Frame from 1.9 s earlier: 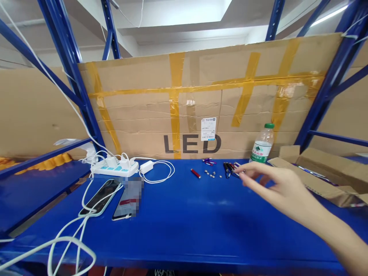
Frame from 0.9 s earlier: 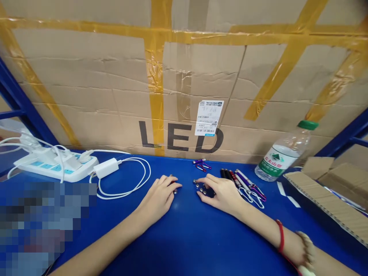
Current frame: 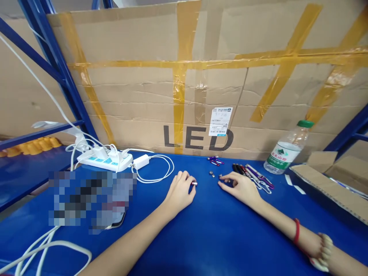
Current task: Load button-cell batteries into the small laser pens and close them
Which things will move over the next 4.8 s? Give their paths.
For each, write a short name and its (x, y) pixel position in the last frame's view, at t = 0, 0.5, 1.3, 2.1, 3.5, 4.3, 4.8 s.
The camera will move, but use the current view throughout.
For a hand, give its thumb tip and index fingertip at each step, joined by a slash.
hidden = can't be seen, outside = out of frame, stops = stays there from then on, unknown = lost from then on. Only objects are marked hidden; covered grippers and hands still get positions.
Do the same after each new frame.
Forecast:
red laser pen body: (193, 183) (199, 184) (204, 181) (212, 192) hidden hidden (211, 190)
small laser pen end cap: (220, 175) (220, 175) (220, 175) (220, 175) (220, 175) (222, 182) (219, 193)
silver button-cell battery: hidden (218, 180) (221, 181) (216, 194) hidden hidden hidden
left hand: (193, 184)/(195, 183) (199, 184)/(200, 182) (201, 187)/(205, 186) (209, 197)/(213, 198) (210, 191)/(217, 193) (213, 200)/(216, 198) (211, 196)/(215, 193)
right hand: (220, 181)/(220, 180) (219, 182)/(219, 182) (223, 181)/(220, 183) (220, 197)/(219, 197) (229, 182)/(221, 170) (226, 183)/(221, 180) (222, 189)/(221, 190)

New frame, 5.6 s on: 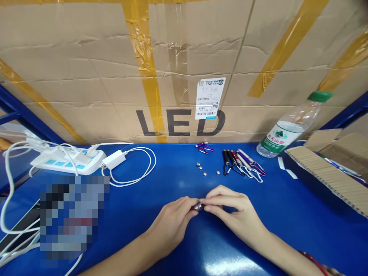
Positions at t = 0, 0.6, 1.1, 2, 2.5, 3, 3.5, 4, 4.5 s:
red laser pen body: (196, 206) (199, 213) (199, 216) (201, 212) (195, 207) (196, 209) (197, 211) (197, 212) (197, 217)
small laser pen end cap: (201, 206) (202, 213) (202, 215) (204, 211) (200, 207) (199, 209) (202, 210) (199, 211) (199, 216)
left hand: (195, 209)/(199, 210) (197, 217)/(203, 219) (198, 218)/(202, 214) (197, 214)/(207, 203) (192, 208)/(200, 204) (193, 210)/(202, 207) (197, 214)/(207, 208) (194, 215)/(201, 216) (197, 221)/(202, 220)
right hand: (206, 205)/(198, 203) (204, 211)/(206, 222) (200, 212)/(207, 222) (199, 212)/(210, 215) (204, 208)/(200, 204) (207, 210)/(202, 211) (206, 213)/(204, 216) (206, 215)/(206, 223) (205, 214)/(208, 226)

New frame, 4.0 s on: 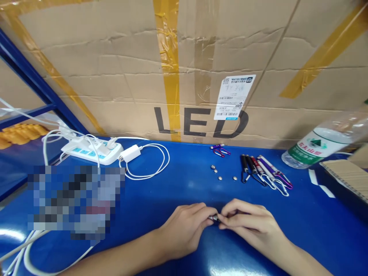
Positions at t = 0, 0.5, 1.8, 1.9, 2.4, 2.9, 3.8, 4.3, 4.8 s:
red laser pen body: (212, 218) (212, 223) (209, 215) (208, 213) (208, 211) (209, 212) (213, 221) (210, 218) (208, 212)
left hand: (209, 220)/(215, 222) (212, 227)/(217, 226) (210, 219)/(216, 214) (209, 217)/(215, 212) (207, 212)/(215, 210) (210, 215)/(215, 214) (213, 225)/(216, 216) (212, 222)/(218, 213) (208, 213)/(214, 212)
right hand: (223, 223)/(223, 231) (222, 222)/(225, 235) (213, 218)/(224, 223) (214, 217)/(221, 221) (217, 214)/(215, 217) (219, 215)/(216, 218) (214, 221)/(228, 232) (214, 214)/(226, 225) (217, 217)/(213, 213)

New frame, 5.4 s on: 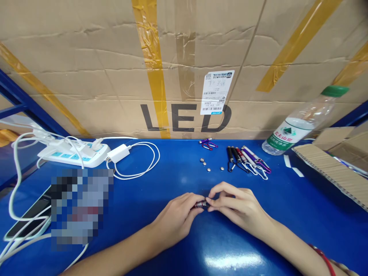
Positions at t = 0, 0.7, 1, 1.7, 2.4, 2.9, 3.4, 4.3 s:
red laser pen body: (200, 205) (203, 210) (203, 212) (201, 208) (199, 206) stops
left hand: (201, 207)/(207, 204) (202, 214)/(205, 215) (201, 214)/(204, 214) (201, 209)/(204, 205) stops
right hand: (212, 204)/(211, 210) (211, 208)/(210, 216) (209, 207)/(210, 218) (204, 208)/(217, 214) (204, 203)/(212, 211) (204, 202)/(212, 210) (204, 205)/(213, 211) (204, 208)/(208, 204)

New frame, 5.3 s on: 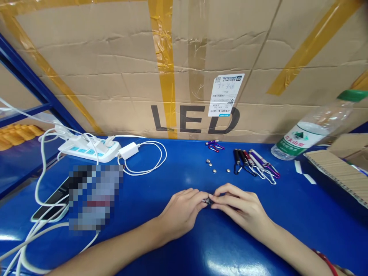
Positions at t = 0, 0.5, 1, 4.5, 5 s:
red laser pen body: (205, 201) (206, 203) (207, 207) hidden (210, 209)
left hand: (204, 201)/(209, 202) (205, 204)/(209, 208) (204, 207)/(206, 210) (211, 219)/(203, 214) (212, 218)/(203, 211)
right hand: (215, 204)/(210, 201) (216, 203)/(215, 211) (209, 205)/(216, 213) unknown

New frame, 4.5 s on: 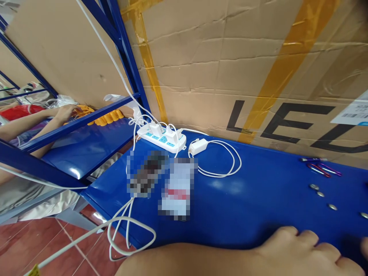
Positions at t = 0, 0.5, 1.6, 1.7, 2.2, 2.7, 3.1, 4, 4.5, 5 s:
left hand: outside/(334, 272) outside/(336, 269) outside outside outside outside outside outside outside outside

